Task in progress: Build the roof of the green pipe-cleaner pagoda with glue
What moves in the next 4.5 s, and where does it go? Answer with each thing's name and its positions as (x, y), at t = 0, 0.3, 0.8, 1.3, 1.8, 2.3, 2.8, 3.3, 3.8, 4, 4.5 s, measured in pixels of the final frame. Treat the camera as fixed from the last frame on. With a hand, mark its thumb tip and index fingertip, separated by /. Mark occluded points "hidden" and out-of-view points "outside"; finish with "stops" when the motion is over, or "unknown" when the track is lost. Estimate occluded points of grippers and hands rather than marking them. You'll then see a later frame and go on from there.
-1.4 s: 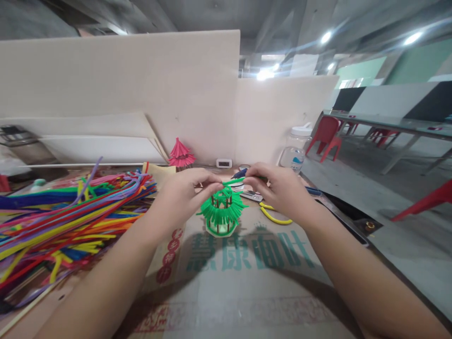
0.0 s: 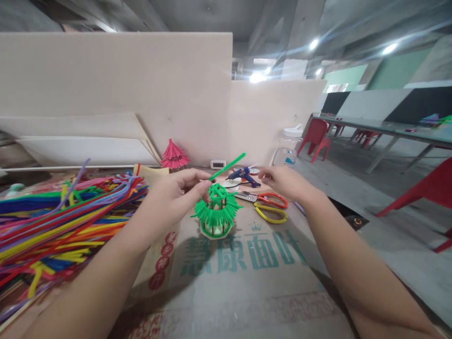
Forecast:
green pipe-cleaner strip: (226, 169) (234, 180) (239, 186) (238, 188) (227, 185) (215, 184) stops
small dark pointed tool: hidden hidden hidden hidden (269, 146) (227, 176) stops
left hand: (213, 182)/(215, 185) (216, 186)/(218, 190) (215, 190)/(221, 190) (216, 193)/(220, 194) (206, 187)/(213, 189) (200, 184)/(205, 188) (202, 185)/(208, 188) (203, 186)/(211, 188) stops
right hand: (262, 179)/(258, 181) (248, 196)/(250, 192) (251, 198)/(252, 193) unknown

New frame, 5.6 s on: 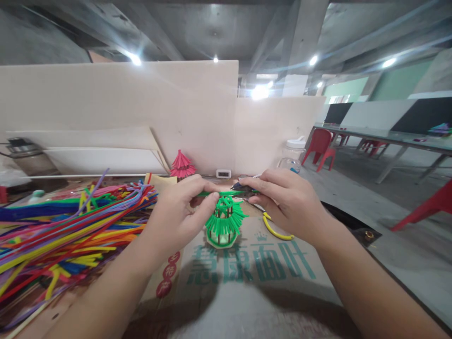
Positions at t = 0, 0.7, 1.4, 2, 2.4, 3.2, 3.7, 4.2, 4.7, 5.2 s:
green pipe-cleaner strip: (226, 194) (226, 195) (227, 194) (226, 194) (226, 194) (230, 192) (226, 171) (229, 178) (223, 175) (227, 178)
small dark pointed tool: (238, 186) (238, 186) (238, 186) (237, 186) (237, 186) (247, 180) hidden hidden hidden hidden
left hand: (216, 194)/(220, 199) (217, 196)/(224, 197) (216, 195)/(224, 197) (215, 194)/(221, 196) (215, 195)/(223, 196) (214, 192)/(217, 195) (211, 189)/(212, 189) (212, 189)/(213, 190) (205, 185)/(209, 186) (213, 188)/(218, 187)
right hand: (251, 196)/(240, 184) (248, 197)/(238, 188) (250, 195)/(241, 181) (251, 195)/(241, 186) (250, 196)/(240, 187) (257, 188)/(246, 177) (268, 193)/(264, 190) (251, 197)/(253, 198) (251, 190)/(254, 195) (245, 197)/(236, 197)

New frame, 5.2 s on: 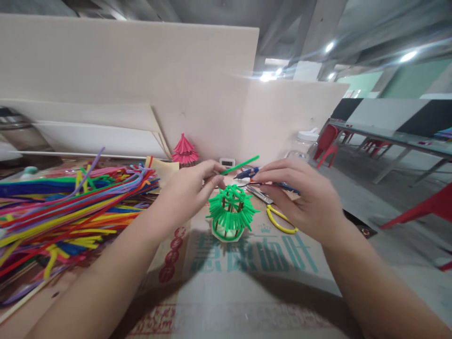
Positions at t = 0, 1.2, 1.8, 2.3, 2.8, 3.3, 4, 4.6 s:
green pipe-cleaner strip: (239, 166) (239, 183) (236, 189) (236, 188) (238, 188) (237, 188) (239, 186) (253, 188)
left hand: (223, 176)/(227, 176) (232, 207)/(241, 180) (230, 194)/(237, 183) (234, 192)/(238, 193) (236, 191)/(241, 187) (235, 193)/(240, 185) (234, 184)/(235, 179) (255, 202)/(261, 181)
right hand: (262, 188)/(252, 187) (251, 184)/(245, 186) (253, 190)/(245, 192) (253, 190)/(244, 193) (252, 191)/(245, 192) (252, 193)/(246, 194) (251, 189)/(249, 191) (259, 178)/(256, 184)

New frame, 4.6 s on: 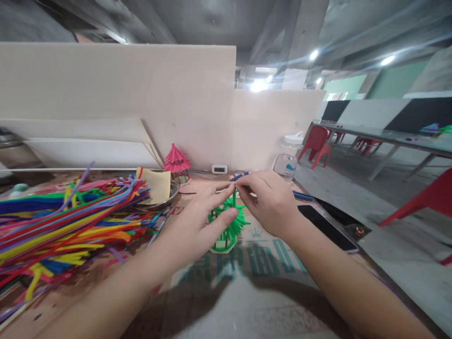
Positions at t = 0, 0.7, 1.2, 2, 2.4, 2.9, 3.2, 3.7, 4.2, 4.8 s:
green pipe-cleaner strip: (234, 195) (222, 171) (218, 168) (222, 174) (233, 184) (227, 184) (210, 174) (194, 165) (200, 186) (176, 202)
red and yellow scissors: (262, 220) (262, 220) (265, 215) (250, 220) (253, 225) (255, 218) (265, 202) (257, 222) stops
blue glue gun: (240, 176) (240, 176) (240, 176) (240, 176) (240, 176) (240, 176) (240, 176) (240, 176) (239, 179) (247, 168)
left hand: (235, 209)/(242, 188) (212, 183)/(210, 189) (209, 180)/(207, 185) (215, 186)/(213, 190) (222, 197)/(223, 203) (222, 192)/(226, 193) (208, 181)/(207, 183) (185, 177)/(191, 178) (210, 210)/(208, 195) (225, 220)/(220, 208)
right hand: (239, 186)/(237, 191) (257, 186)/(254, 183) (269, 221)/(260, 206) (249, 228)/(243, 210) (254, 235)/(243, 216) (241, 220)/(248, 206) (255, 207)/(259, 200) (258, 223)/(255, 214) (246, 185)/(247, 180) (248, 176)/(250, 182)

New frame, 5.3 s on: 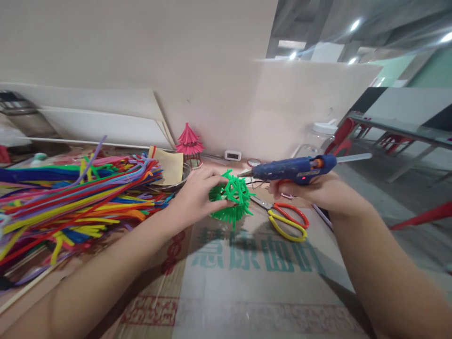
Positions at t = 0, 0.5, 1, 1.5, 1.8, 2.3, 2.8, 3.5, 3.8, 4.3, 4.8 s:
green pipe-cleaner pagoda: (230, 198) (230, 200) (231, 200) (231, 199) (231, 199) (226, 194) (222, 187) (222, 187) (221, 187) (221, 184) (219, 182)
blue glue gun: (293, 170) (278, 179) (272, 186) (271, 186) (271, 187) (283, 175) (283, 177) (283, 177) (283, 177) (292, 170) (299, 168)
left hand: (233, 203)/(230, 187) (229, 205)/(230, 186) (231, 205)/(231, 187) (231, 205)/(231, 187) (231, 205)/(231, 187) (227, 199)/(225, 183) (223, 195)/(219, 177) (223, 194)/(218, 177) (222, 194)/(218, 177) (220, 189)/(214, 174) (217, 188)/(212, 172)
right hand: (277, 188)/(275, 188) (267, 191)/(267, 190) (261, 197)/(266, 193) (260, 200)/(259, 190) (260, 199)/(259, 188) (273, 186)/(264, 185) (267, 189)/(271, 184) (265, 192)/(272, 179) (265, 189)/(272, 181) (280, 180)/(265, 178) (275, 182)/(271, 177)

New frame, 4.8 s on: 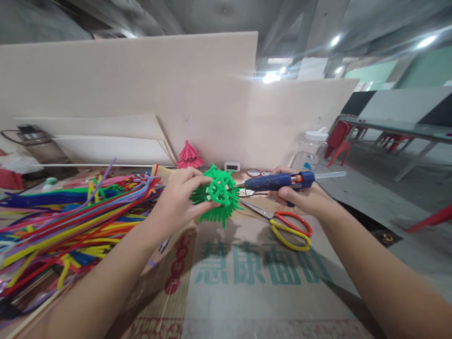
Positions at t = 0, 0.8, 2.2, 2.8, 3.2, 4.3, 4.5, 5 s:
green pipe-cleaner pagoda: (218, 195) (217, 194) (219, 197) (218, 198) (218, 198) (219, 198) (217, 198) (239, 225)
blue glue gun: (279, 182) (278, 183) (273, 188) (274, 188) (277, 186) (274, 187) (277, 181) (258, 173)
left hand: (217, 201)/(212, 185) (216, 200)/(213, 185) (220, 204)/(215, 187) (221, 204)/(215, 188) (220, 203)/(215, 188) (220, 205)/(215, 188) (218, 199)/(212, 186) (237, 217)/(234, 208)
right hand: (272, 192)/(268, 186) (270, 191)/(271, 189) (263, 199)/(265, 189) (263, 200)/(266, 188) (270, 198)/(267, 187) (263, 200)/(267, 188) (269, 189)/(268, 185) (257, 179)/(258, 178)

